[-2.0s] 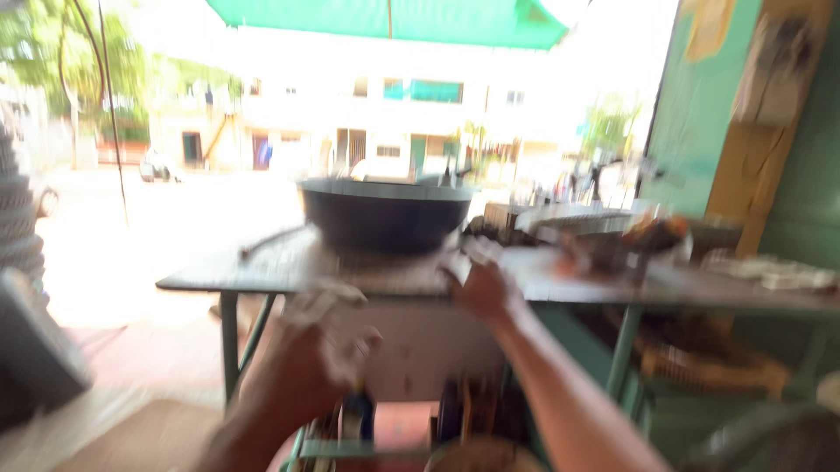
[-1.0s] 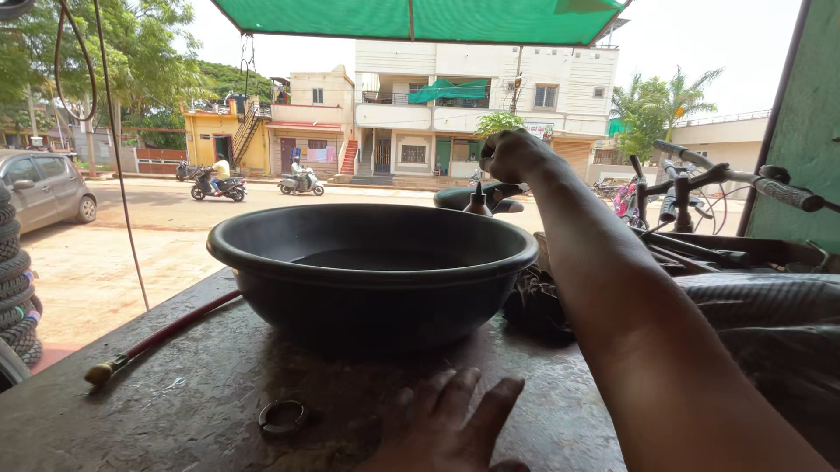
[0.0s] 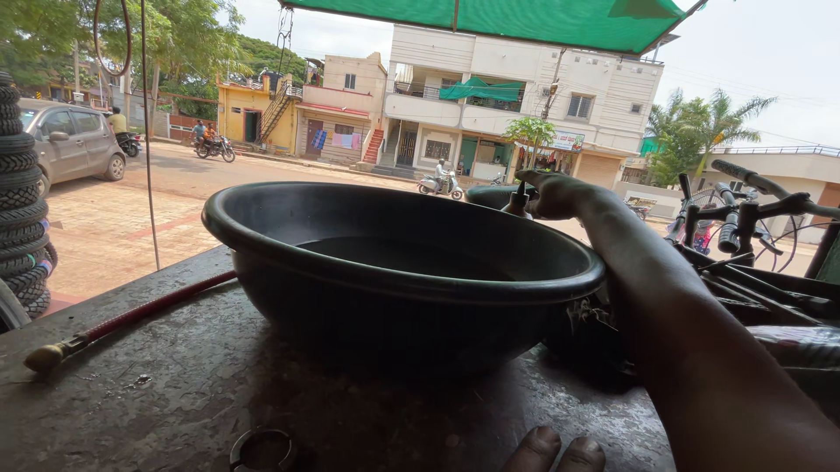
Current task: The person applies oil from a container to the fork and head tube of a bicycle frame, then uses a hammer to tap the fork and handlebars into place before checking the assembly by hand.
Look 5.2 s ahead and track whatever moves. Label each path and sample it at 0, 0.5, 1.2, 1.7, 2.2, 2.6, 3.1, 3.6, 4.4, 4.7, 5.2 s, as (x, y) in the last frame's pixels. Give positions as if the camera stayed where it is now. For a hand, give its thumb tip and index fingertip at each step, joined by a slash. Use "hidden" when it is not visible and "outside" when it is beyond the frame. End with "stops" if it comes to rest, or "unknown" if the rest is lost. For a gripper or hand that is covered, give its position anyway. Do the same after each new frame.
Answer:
amber oil bottle with black nozzle: (517, 206) (538, 217) (492, 146) (92, 371) hidden hidden hidden hidden hidden hidden hidden
right hand: (526, 208)/(520, 171) (528, 226)/(541, 207) (514, 126)/(529, 94) unknown

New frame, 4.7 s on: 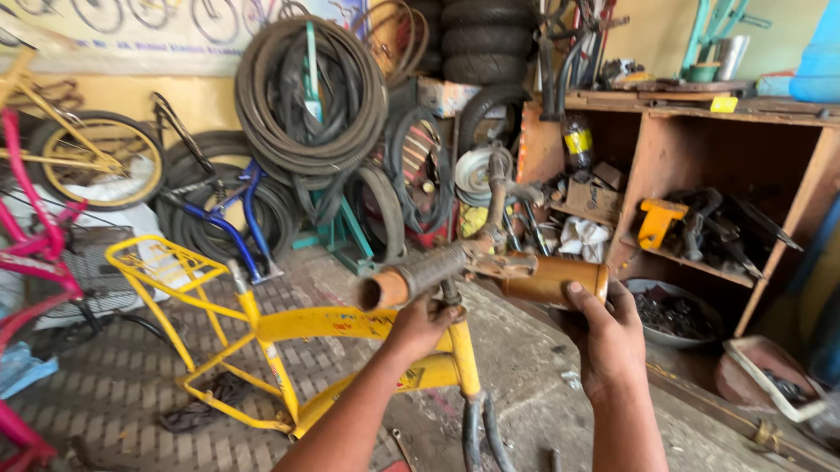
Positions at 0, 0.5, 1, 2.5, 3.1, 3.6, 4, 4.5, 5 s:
amber oil bottle with black nozzle: (551, 282) (554, 300) (540, 311) (536, 303) (539, 305) stops
right hand: (576, 288)/(589, 273) (579, 307)/(602, 290) (553, 311)/(588, 298) (541, 301)/(582, 279) (545, 302)/(585, 284) (548, 305)/(587, 287) (548, 303)/(588, 288) (547, 305)/(588, 291) (546, 307)/(587, 294)

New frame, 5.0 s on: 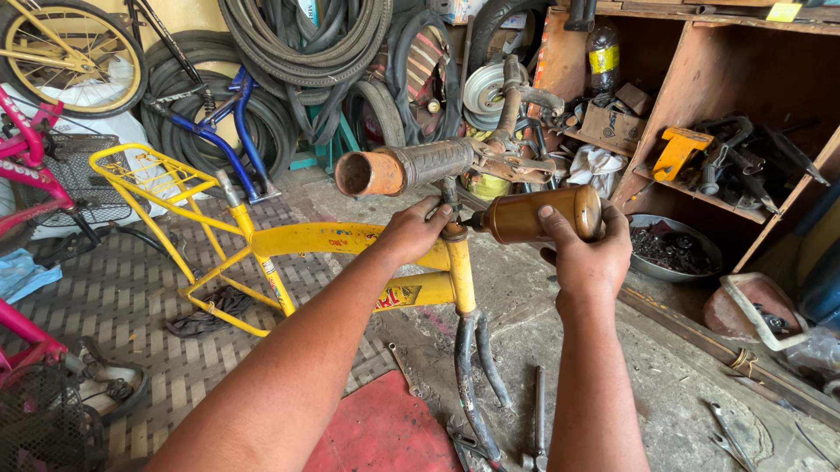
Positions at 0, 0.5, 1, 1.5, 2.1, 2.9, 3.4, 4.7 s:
amber oil bottle with black nozzle: (538, 216) (537, 218) (537, 218) (519, 220) (476, 236) (466, 229) (464, 235) (497, 237)
left hand: (449, 208)/(439, 198) (450, 207)/(440, 199) (446, 210)/(440, 205) (439, 224)/(444, 222) (414, 208)/(425, 199) (425, 227)/(438, 233) (427, 230)/(439, 233) (414, 211)/(426, 217)
right hand: (546, 211)/(591, 202) (547, 211)/(589, 203) (551, 211)/(589, 206) (526, 220)/(581, 207) (468, 269)/(538, 208) (464, 264)/(511, 199) (458, 269)/(510, 208) (489, 259)/(555, 219)

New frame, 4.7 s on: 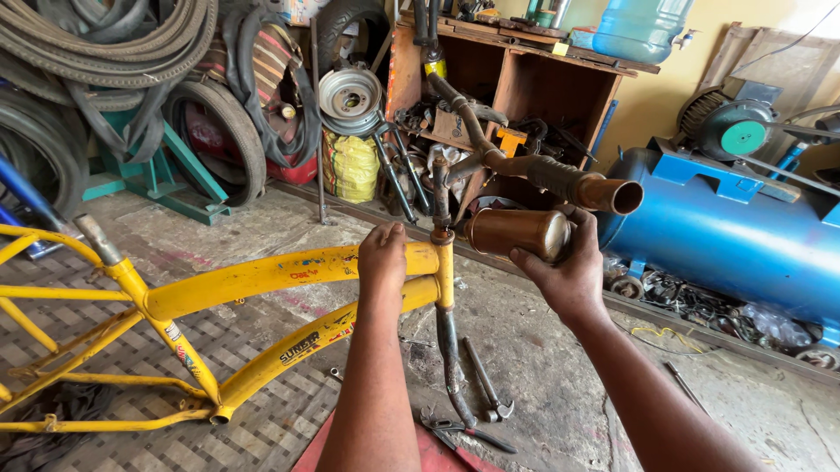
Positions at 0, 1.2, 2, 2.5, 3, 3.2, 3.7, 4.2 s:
amber oil bottle with black nozzle: (516, 233) (419, 246) (368, 249) (363, 240) (368, 242) (369, 242) (380, 253) (393, 315)
yellow bicycle frame with fork and handlebar: (302, 267) (283, 278) stops
left hand: (400, 225)/(404, 229) (438, 262)/(417, 246) (369, 250)/(367, 248) (369, 239)/(360, 244) (375, 239)/(360, 249) (375, 239)/(358, 250) (386, 257)/(378, 252) (379, 279)/(396, 288)
right hand: (516, 252)/(561, 212) (457, 278)/(456, 265) (437, 273)/(442, 227) (455, 263)/(426, 238) (498, 258)/(446, 240) (471, 261)/(419, 243) (449, 278)/(459, 228) (417, 306)/(399, 265)

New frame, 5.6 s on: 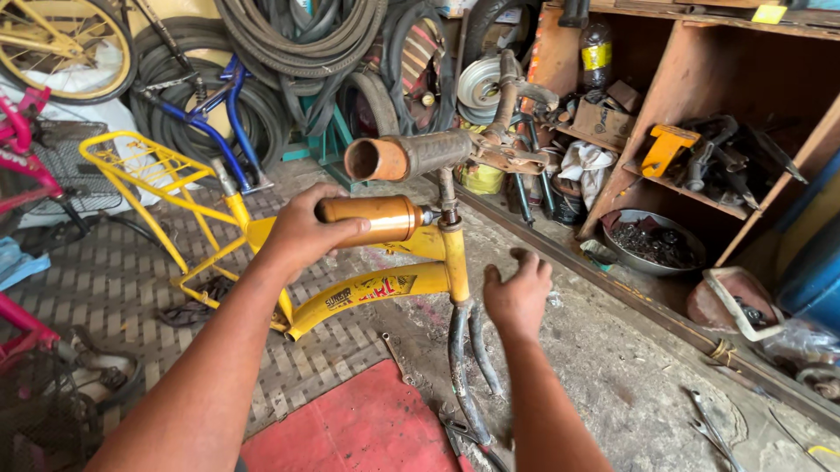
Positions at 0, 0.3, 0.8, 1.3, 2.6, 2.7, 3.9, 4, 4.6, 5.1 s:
amber oil bottle with black nozzle: (374, 219) (370, 215) (374, 215) (377, 215) (382, 212) (383, 212) (382, 212) (382, 212) (383, 213) (428, 224)
left hand: (364, 226)/(347, 200) (363, 221)/(345, 196) (367, 221)/(347, 193) (371, 221)/(349, 191) (376, 218)/(356, 187) (377, 218)/(357, 187) (377, 217)/(357, 187) (377, 218)/(356, 187) (376, 220)/(357, 188) (442, 244)/(411, 204)
right hand: (489, 269)/(516, 253) (496, 276)/(519, 263) (485, 278)/(507, 263) (484, 279)/(506, 265) (479, 284)/(500, 267) (479, 285)/(501, 268) (479, 285)/(501, 268) (479, 285)/(501, 268) (475, 267)/(500, 245) (430, 250)/(460, 198)

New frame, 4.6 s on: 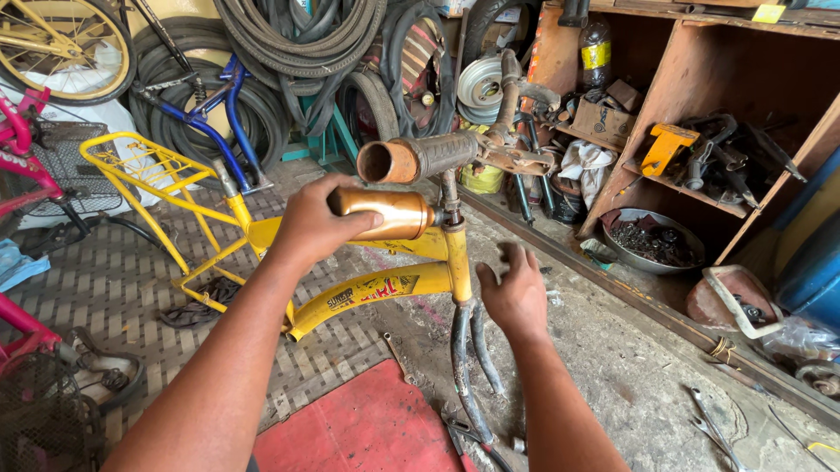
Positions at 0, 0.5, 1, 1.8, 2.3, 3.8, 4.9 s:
amber oil bottle with black nozzle: (386, 214) (431, 225) (538, 203) (542, 216) (544, 218) (662, 312) outside
yellow bicycle frame with fork and handlebar: (367, 243) (367, 243) (367, 243) (367, 243) (344, 228) (347, 228) (363, 234)
left hand: (378, 221)/(360, 189) (445, 245)/(414, 205) (418, 236)/(409, 217) (418, 244)/(409, 227) (457, 221)/(441, 203) (447, 222)/(439, 210) (454, 249)/(442, 238)
right hand: (476, 268)/(501, 247) (432, 251)/(463, 199) (532, 199)/(572, 194) (544, 209)/(568, 211) (545, 210)/(564, 215) (680, 297)/(675, 311) (599, 462)/(613, 449)

